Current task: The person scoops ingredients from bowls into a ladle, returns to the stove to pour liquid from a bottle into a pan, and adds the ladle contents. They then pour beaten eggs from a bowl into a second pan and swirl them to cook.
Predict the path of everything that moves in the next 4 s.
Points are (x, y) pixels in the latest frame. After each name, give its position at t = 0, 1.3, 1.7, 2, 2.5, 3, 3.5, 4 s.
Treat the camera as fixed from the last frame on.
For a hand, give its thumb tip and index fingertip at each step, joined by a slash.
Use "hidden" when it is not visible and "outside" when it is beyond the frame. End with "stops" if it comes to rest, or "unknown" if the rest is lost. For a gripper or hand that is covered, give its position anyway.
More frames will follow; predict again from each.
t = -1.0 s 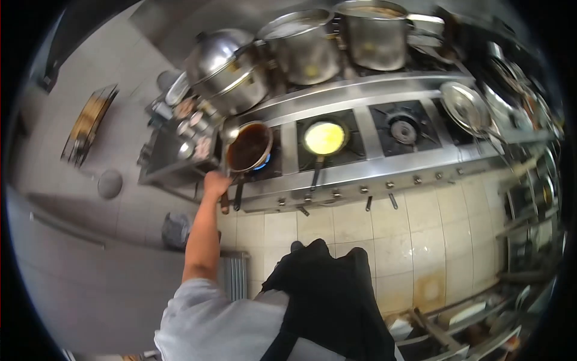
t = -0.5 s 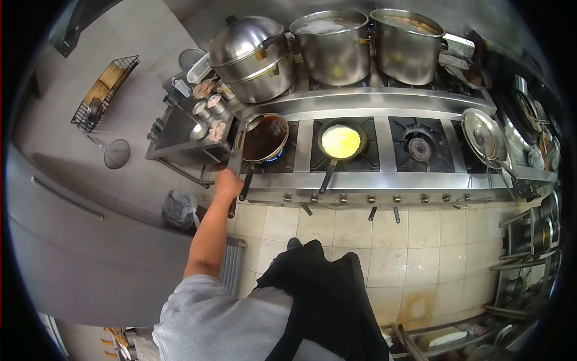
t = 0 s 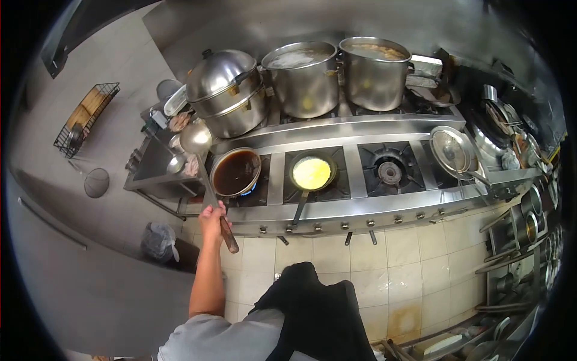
long metal ladle with wooden handle: (206, 180) (305, 48) (312, 51) stops
small black frying pan with egg: (312, 173) (312, 173) (312, 173) (312, 173) (312, 173) (312, 170) (313, 157) (316, 172)
left hand: (222, 203)/(221, 202) (312, 61)/(306, 61) (316, 65)/(309, 63) (337, 88)/(330, 82) (249, 247)/(257, 241) (212, 279)/(210, 279) (216, 282)/(217, 283) (222, 279)/(223, 281)

